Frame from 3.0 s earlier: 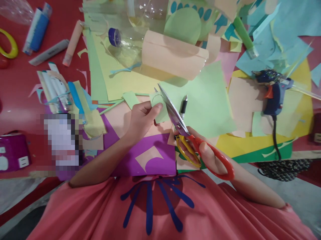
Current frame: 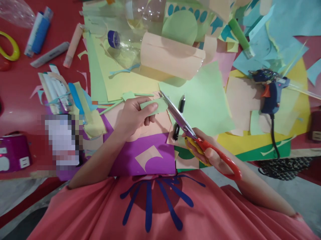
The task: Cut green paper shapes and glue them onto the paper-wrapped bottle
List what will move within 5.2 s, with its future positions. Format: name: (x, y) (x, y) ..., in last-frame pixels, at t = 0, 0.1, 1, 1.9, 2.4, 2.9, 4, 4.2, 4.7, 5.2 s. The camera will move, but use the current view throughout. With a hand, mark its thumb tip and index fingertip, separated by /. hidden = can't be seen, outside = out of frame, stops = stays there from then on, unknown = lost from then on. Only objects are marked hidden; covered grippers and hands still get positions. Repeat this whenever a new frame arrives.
red and yellow handled scissors: hidden (191, 134) hidden (191, 135) (191, 135) (191, 135) (215, 103) stops
small light green paper cutout: (155, 105) (156, 105) (154, 107) (153, 103) (154, 101) (154, 99) (152, 106) (157, 111) (168, 98) (167, 97)
rounded light green paper cutout: (129, 97) (129, 97) (129, 97) (129, 97) (129, 97) (129, 97) (129, 97) (129, 97) (131, 101) (143, 107)
left hand: (159, 105)/(153, 112) (160, 104)/(153, 110) (162, 113)/(159, 122) (159, 110)/(157, 118) (157, 108)/(156, 116) (157, 107)/(155, 115) (157, 110)/(148, 112) (159, 116)/(151, 116) (126, 97)/(122, 94) (141, 97)/(133, 103)

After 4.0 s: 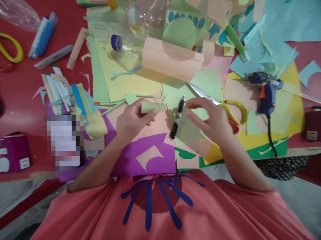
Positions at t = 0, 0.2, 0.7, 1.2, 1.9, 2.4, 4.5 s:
small light green paper cutout: (153, 107) (158, 111) (169, 99) (168, 98) stops
rounded light green paper cutout: (131, 99) (131, 99) (133, 102) (146, 106) (165, 114) (172, 109) (157, 106)
blue hot glue gun: (267, 89) (267, 89) (267, 89) (267, 89) (267, 89) (267, 89) (305, 92)
left hand: (158, 110)/(149, 112) (160, 116)/(152, 117) (127, 98)/(123, 95) (143, 98)/(135, 103) (161, 111)/(155, 109) (160, 120)/(169, 112) (156, 114)/(160, 102)
right hand: (187, 111)/(185, 106) (166, 114)/(163, 107) (181, 103)/(174, 103) (177, 110)/(172, 109) (169, 117)/(177, 111) (173, 109)/(182, 109) (272, 100)/(284, 105)

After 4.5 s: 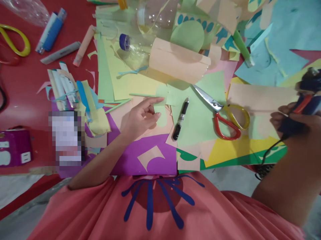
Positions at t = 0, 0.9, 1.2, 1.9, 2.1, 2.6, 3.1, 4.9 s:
blue hot glue gun: (308, 100) (203, 117) (199, 116) (198, 116) (198, 116) (201, 115) (205, 115) (268, 90)
left hand: (160, 115)/(164, 102) (164, 118)/(166, 98) (162, 119)/(167, 98) (162, 119)/(167, 99) (162, 119)/(167, 99) (161, 119)/(166, 98) (162, 119)/(166, 97) (157, 112)/(156, 89)
right hand: (275, 106)/(286, 111) (184, 126)/(192, 129) (180, 124)/(189, 130) (181, 124)/(189, 129) (182, 124)/(190, 129) (183, 123)/(190, 126) (185, 123)/(197, 130) (268, 97)/(271, 106)

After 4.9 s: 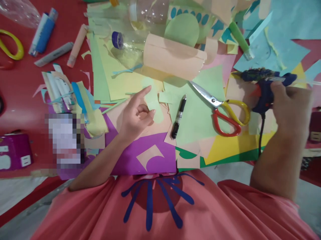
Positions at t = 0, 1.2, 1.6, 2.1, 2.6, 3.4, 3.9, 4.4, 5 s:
small light green paper cutout: (169, 97) (167, 107) (164, 113) (163, 113) (163, 113) (164, 113) (164, 113) (164, 112) (170, 105)
rounded light green paper cutout: (153, 102) (153, 94) (155, 94) (157, 95) (158, 95) (159, 96) (159, 96) (160, 97) (163, 116)
blue hot glue gun: (268, 83) (260, 85) stops
left hand: (155, 111)/(152, 87) (156, 114)/(156, 90) (157, 116)/(160, 92) (155, 115)/(162, 94) (154, 115)/(162, 95) (155, 115)/(165, 97) (153, 116)/(165, 96) (156, 117)/(165, 98) (156, 107)/(157, 105)
right hand: (269, 91)/(271, 100) (170, 111)/(170, 110) (166, 115)/(166, 116) (166, 115)/(165, 116) (166, 115)/(165, 116) (167, 114)/(166, 115) (166, 116)/(167, 116) (167, 114)/(167, 115) (177, 111)/(172, 113)

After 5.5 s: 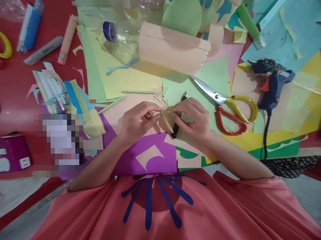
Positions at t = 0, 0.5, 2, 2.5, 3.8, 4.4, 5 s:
small light green paper cutout: (169, 109) (169, 111) (166, 117) (166, 117) (166, 117) (166, 115) (170, 109)
rounded light green paper cutout: (166, 119) (168, 118) (164, 118) (164, 118) (164, 119) (165, 116) (169, 112)
left hand: (160, 115)/(162, 112) (161, 115)/(161, 115) (163, 119)/(161, 121) (165, 118)/(162, 121) (165, 119)/(161, 121) (160, 115)/(159, 119) (137, 95)/(133, 118)
right hand: (173, 113)/(168, 116) (170, 116)/(165, 120) (165, 119)/(164, 122) (166, 117)/(165, 121) (166, 118)/(164, 121) (167, 116)/(165, 119) (176, 106)/(176, 111)

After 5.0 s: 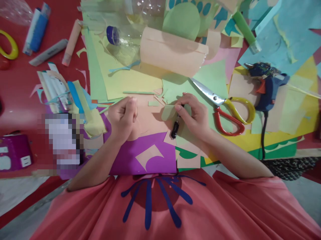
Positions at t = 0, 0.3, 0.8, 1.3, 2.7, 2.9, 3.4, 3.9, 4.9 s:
small light green paper cutout: (170, 109) (167, 111) (163, 118) (165, 116) (122, 93) (118, 94) stops
rounded light green paper cutout: (169, 112) (165, 113) (162, 120) (164, 118) (122, 94) (118, 96) stops
black pen: (178, 118) (178, 118) (178, 118) (178, 118) (180, 123) (186, 124) (193, 117) (195, 114) (191, 112)
large light green paper sheet: (196, 101) (196, 101) (196, 101) (196, 101) (196, 101) (196, 101) (196, 101) (197, 105) (165, 126)
left hand: (138, 95)/(134, 118) (162, 115)/(161, 107) (161, 113)/(158, 116) (158, 116)/(162, 111) (120, 85)/(118, 77) (130, 93)/(132, 81) (169, 112)/(169, 92) (174, 103)/(177, 98) (143, 135)/(143, 114)
right hand: (176, 106)/(175, 112) (172, 110)/(169, 116) (167, 124)/(166, 122) (167, 116)/(173, 124) (176, 106)/(171, 112) (178, 105)/(175, 108) (194, 117)/(186, 110) (195, 112)/(186, 107) (198, 112)/(189, 104)

